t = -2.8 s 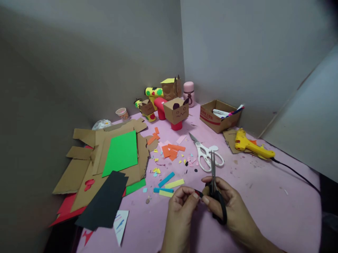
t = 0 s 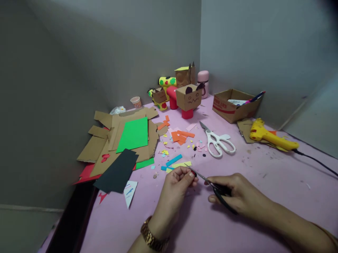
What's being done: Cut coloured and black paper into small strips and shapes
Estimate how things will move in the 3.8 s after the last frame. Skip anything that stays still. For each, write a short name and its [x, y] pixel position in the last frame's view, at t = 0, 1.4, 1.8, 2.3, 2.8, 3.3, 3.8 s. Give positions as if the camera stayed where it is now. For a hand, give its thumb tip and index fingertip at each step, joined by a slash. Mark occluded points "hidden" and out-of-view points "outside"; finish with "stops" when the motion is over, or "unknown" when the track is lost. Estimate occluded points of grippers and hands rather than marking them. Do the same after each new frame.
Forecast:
black-handled scissors: [215, 188] [217, 172] [221, 170] [220, 176] [219, 177] [206, 190] [223, 178]
small black paper shape: [193, 174] [195, 176] [203, 181] [206, 183] [197, 176] [193, 180] [203, 182]
left hand: [198, 173]/[195, 178] [196, 175]/[197, 179] [201, 179]/[200, 187] [206, 183]/[206, 188] [201, 178]/[198, 180] [192, 177]/[191, 181] [206, 183]/[206, 190]
right hand: [210, 201]/[213, 202] [205, 182]/[201, 163] [210, 180]/[205, 161] [208, 183]/[202, 165] [208, 185]/[202, 170] [206, 207]/[195, 185] [207, 184]/[206, 165]

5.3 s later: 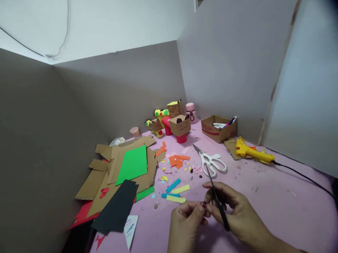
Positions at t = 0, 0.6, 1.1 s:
black-handled scissors: [217, 200] [217, 190] [217, 194]
left hand: [207, 203]/[208, 212] [210, 206]/[209, 214] [210, 205]/[209, 220]

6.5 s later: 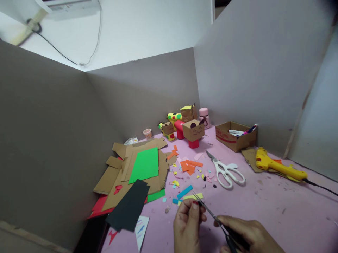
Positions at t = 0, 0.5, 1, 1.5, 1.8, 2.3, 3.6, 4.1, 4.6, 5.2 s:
black-handled scissors: hidden hidden hidden hidden [229, 207] [249, 185] [248, 193] hidden hidden [244, 169]
small black paper shape: [200, 204] [197, 203] [196, 201] [197, 200] [202, 202] [204, 186] [204, 181] stops
blue paper strip: [176, 201] [176, 201] [176, 201] [176, 201] [176, 201] hidden [186, 205] [181, 202] [179, 198] [173, 196]
yellow paper strip: [180, 203] hidden hidden hidden hidden hidden [192, 211] [186, 204] [181, 196] [179, 198]
left hand: [199, 202]/[200, 206] [197, 200]/[199, 204] [198, 199]/[198, 203] [199, 197]/[197, 201] [201, 200]/[198, 204] [204, 184]/[204, 189] [185, 210]/[187, 204] [179, 207]/[184, 209] [174, 200]/[178, 204] [197, 189]/[201, 185]

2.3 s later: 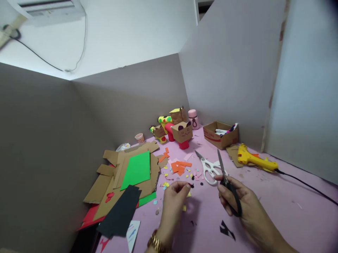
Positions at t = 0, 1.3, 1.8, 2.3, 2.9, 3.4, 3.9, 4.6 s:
black-handled scissors: [226, 182] [227, 189] hidden hidden [225, 167] [230, 163] [230, 164] [230, 167]
blue paper strip: hidden [174, 207] [169, 204] [167, 200] [160, 198] stops
yellow paper strip: hidden [181, 211] [175, 205] [171, 199] [168, 201] stops
left hand: [191, 184]/[191, 189] [175, 212]/[177, 205] [169, 210]/[173, 210] [164, 203]/[168, 206] [185, 190]/[189, 186] [195, 186]/[198, 186] [191, 178]/[193, 180] [176, 167]/[174, 165]
right hand: [217, 183]/[215, 179] [217, 192]/[215, 186] unknown

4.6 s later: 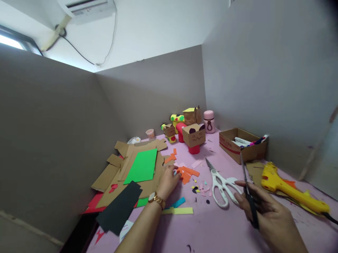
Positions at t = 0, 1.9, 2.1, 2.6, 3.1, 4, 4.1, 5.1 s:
black-handled scissors: [248, 192] [245, 190] [248, 189] [249, 188] [251, 190] [250, 187] [250, 187] [263, 183]
bunch of orange paper strips: [186, 174] [174, 179] stops
left hand: [180, 172]/[179, 168] [164, 181]/[171, 179] [160, 185]/[166, 182] [189, 203]/[197, 202] [184, 198]/[189, 202] [211, 187]/[211, 183] [220, 198]/[216, 189] unknown
right hand: [233, 196]/[234, 184] [234, 196]/[236, 184] [234, 195]/[237, 184] [234, 191]/[237, 181] [236, 194]/[238, 181] [234, 194]/[238, 180] [235, 193]/[239, 180] [243, 188]/[248, 177]

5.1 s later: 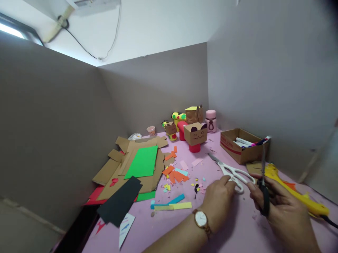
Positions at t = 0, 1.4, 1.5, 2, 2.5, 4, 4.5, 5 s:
black-handled scissors: [264, 183] [253, 186] [253, 185] [248, 187] [230, 191] outside stops
light blue paper piece: [182, 171] [182, 171] [182, 171] [183, 172] [186, 204] outside outside outside
right hand: [243, 188]/[248, 176] [240, 188]/[242, 179] [239, 187]/[242, 178] [237, 189]/[238, 178] [226, 198]/[223, 188] outside unknown

